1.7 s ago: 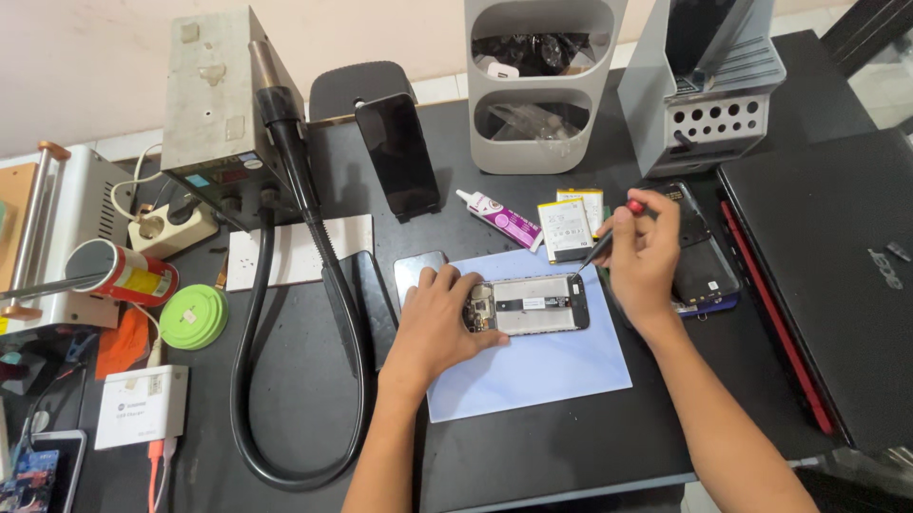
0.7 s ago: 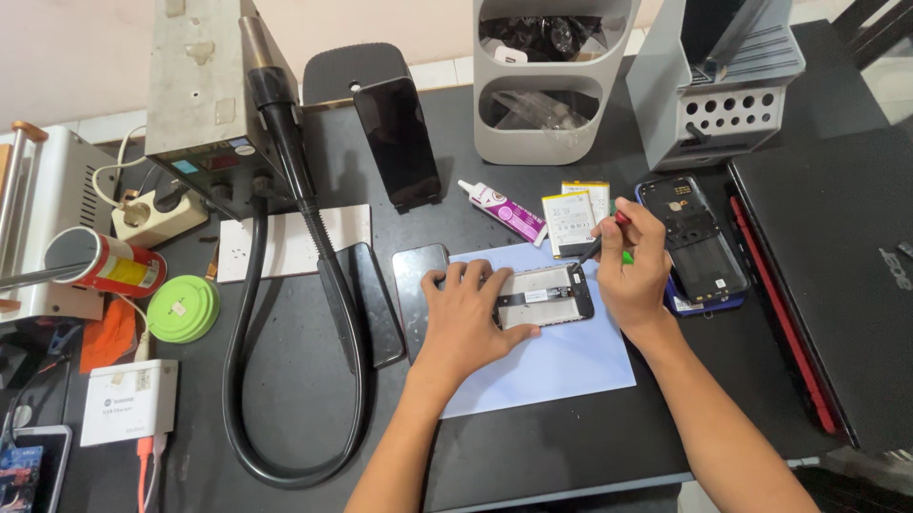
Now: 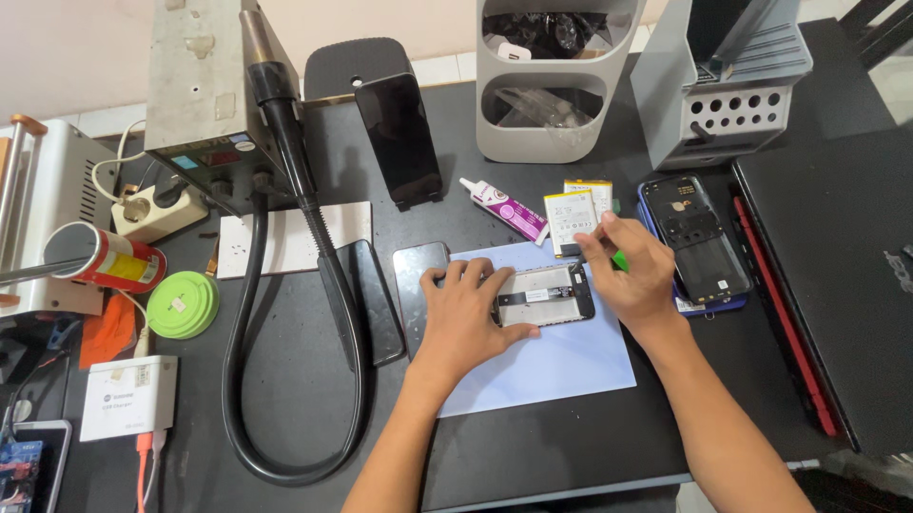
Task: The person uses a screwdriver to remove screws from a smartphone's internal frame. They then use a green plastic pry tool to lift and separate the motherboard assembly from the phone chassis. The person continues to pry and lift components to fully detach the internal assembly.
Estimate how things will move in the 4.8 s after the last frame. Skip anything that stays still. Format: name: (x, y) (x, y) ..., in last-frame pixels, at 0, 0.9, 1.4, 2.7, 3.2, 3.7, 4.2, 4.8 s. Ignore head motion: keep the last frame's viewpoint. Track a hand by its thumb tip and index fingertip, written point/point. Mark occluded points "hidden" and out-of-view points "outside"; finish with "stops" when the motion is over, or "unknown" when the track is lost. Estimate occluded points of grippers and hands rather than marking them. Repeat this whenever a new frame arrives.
black screwdriver with red cap: (593, 239) (584, 244) (584, 236) (585, 235) (592, 228) (590, 227) (599, 223) (603, 220)
left hand: (538, 339)/(508, 274) (538, 336)/(508, 273) (550, 328)/(520, 264) (558, 275)/(562, 270) (566, 279)/(565, 269) (560, 276)/(564, 270) (549, 277)/(565, 265) (557, 274)/(560, 265)
right hand: (579, 236)/(604, 213) (573, 269)/(586, 215) (569, 258)/(591, 207) (573, 266)/(589, 206) (581, 249)/(606, 181) (579, 250)/(601, 184) (590, 236)/(617, 174) (594, 233)/(622, 169)

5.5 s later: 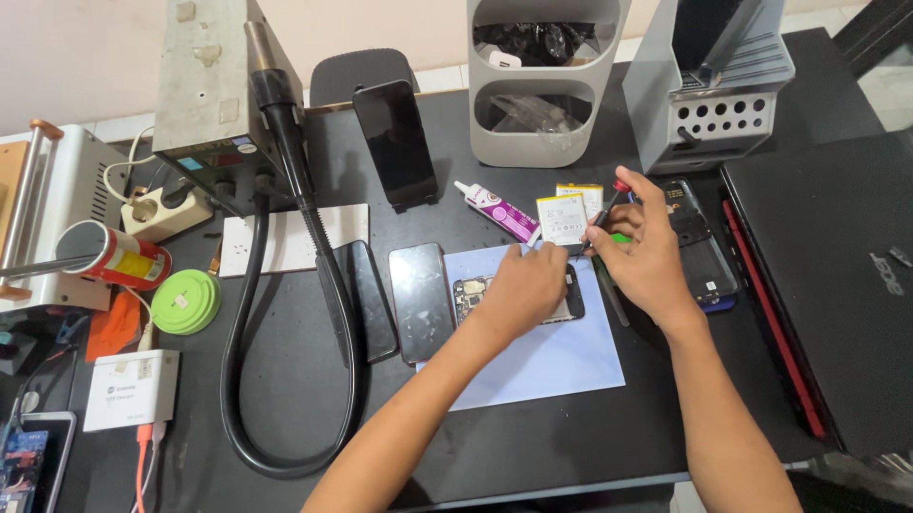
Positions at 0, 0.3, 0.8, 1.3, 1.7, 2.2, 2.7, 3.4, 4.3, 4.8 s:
black screwdriver with red cap: (601, 221) (598, 222) (592, 226) (611, 252) (609, 257) (603, 259) (581, 262) (596, 260) stops
left hand: (559, 283)/(554, 269) (506, 248)/(497, 245) (486, 254)/(480, 256) (534, 329)/(518, 259) (539, 336)/(529, 274) (538, 336)/(526, 274) (486, 271)/(487, 264) (488, 282)/(503, 261) (548, 311)/(549, 288) (559, 315)/(558, 294)
right hand: (589, 233)/(620, 172) (587, 236)/(616, 174) (580, 241)/(606, 178) (600, 267)/(640, 207) (596, 270)/(637, 217) (583, 278)/(619, 232) (575, 279)/(590, 235) (586, 277)/(613, 231) (591, 279)/(616, 227) (587, 276)/(621, 217)

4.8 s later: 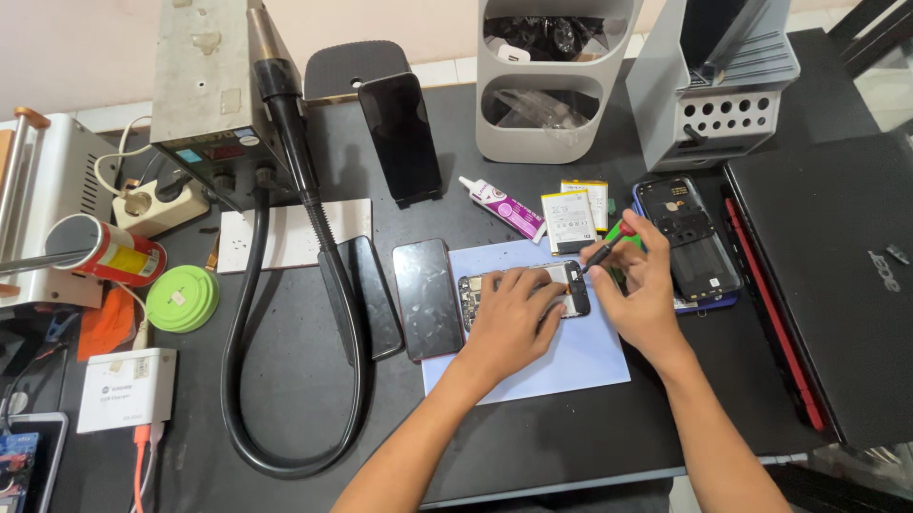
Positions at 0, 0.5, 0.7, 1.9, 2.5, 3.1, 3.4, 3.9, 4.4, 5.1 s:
black screwdriver with red cap: (601, 252) (606, 252) (601, 252) (613, 251) (614, 258) (617, 259) (614, 270) (609, 271) (606, 280) hidden
right hand: (588, 272)/(623, 214) (590, 271)/(635, 214) (586, 272)/(625, 217) (598, 265)/(644, 210) (598, 276)/(636, 215) (603, 278)/(632, 216) (603, 284)/(608, 235) (599, 287)/(600, 240) (570, 297)/(589, 254) (565, 298)/(581, 253)

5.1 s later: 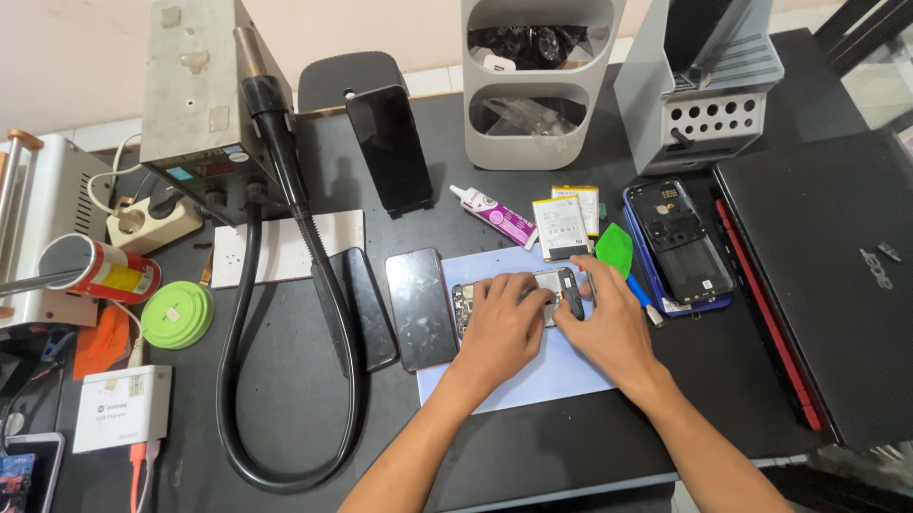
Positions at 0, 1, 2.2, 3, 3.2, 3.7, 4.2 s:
black screwdriver with red cap: hidden (600, 287) (620, 281) (604, 273) (601, 272) (594, 263) (589, 267)
left hand: (538, 316)/(547, 296) (537, 315)/(549, 291) (565, 328)/(551, 284) stops
right hand: (561, 304)/(575, 257) (563, 305)/(585, 257) (641, 257)/(657, 240) (623, 265)/(645, 251) (617, 263)/(639, 249) (584, 276)/(609, 241) (581, 279)/(605, 242)

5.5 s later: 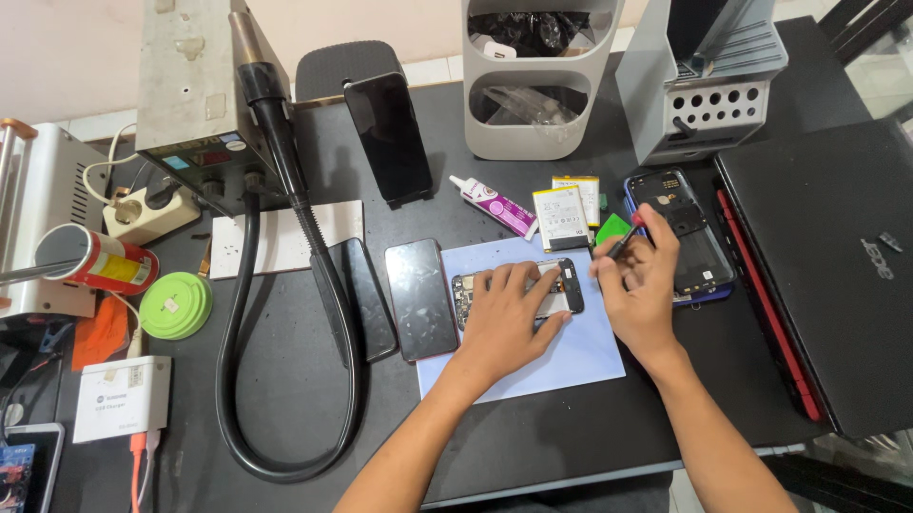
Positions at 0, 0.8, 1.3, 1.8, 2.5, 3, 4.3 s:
black screwdriver with red cap: (618, 248) (581, 269) (589, 268) (609, 268) (571, 289) (570, 293) (542, 290)
small black phone speaker cover: (571, 285) (568, 281) (569, 280) (581, 271) (540, 280) (538, 280) (529, 278)
left hand: (565, 318)/(555, 269) (553, 318)/(546, 268) (557, 318)/(548, 269) (546, 291)/(545, 264) (512, 271)/(512, 261) (519, 271)/(524, 263) (516, 278)/(517, 270)
right hand: (600, 261)/(642, 207) (559, 294)/(572, 252) (565, 293)/(578, 258) (575, 279)/(588, 258) (547, 295)/(557, 273) (546, 295)/(557, 280) (546, 296)/(543, 279)

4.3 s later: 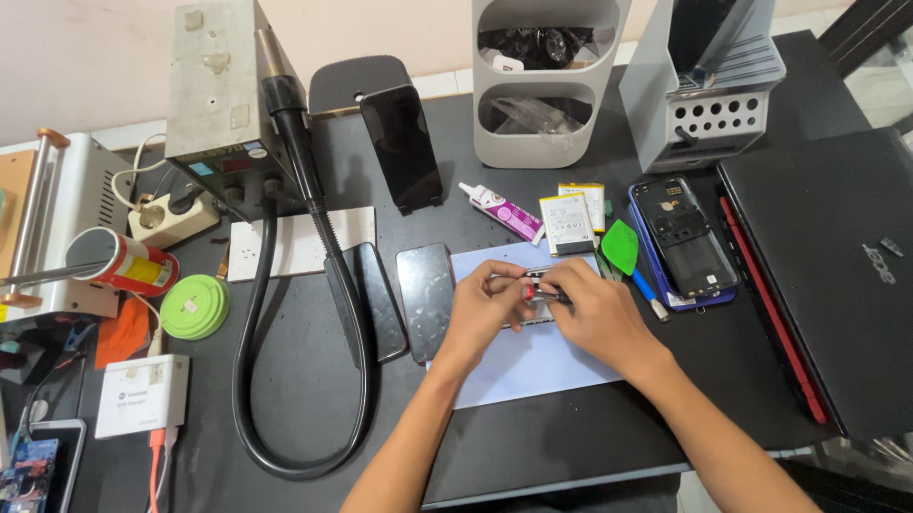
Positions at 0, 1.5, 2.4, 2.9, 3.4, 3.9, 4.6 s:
black screwdriver with red cap: (549, 295) (545, 261) (584, 238) (575, 243) (567, 250) (567, 253) (593, 251)
small black phone speaker cover: (536, 284) (500, 252) (549, 242) (543, 252) stops
left hand: (524, 284)/(524, 276) (481, 258)/(477, 245) (514, 296)/(508, 280) (516, 293)/(519, 276) (511, 280)/(507, 263) (513, 282)/(512, 268) (548, 330)/(539, 276)
right hand: (553, 301)/(549, 285) (522, 264)/(522, 244) (569, 249)/(573, 236) (564, 254)/(567, 245) (558, 262)/(565, 253) (558, 262)/(565, 252) (575, 260)/(582, 252)

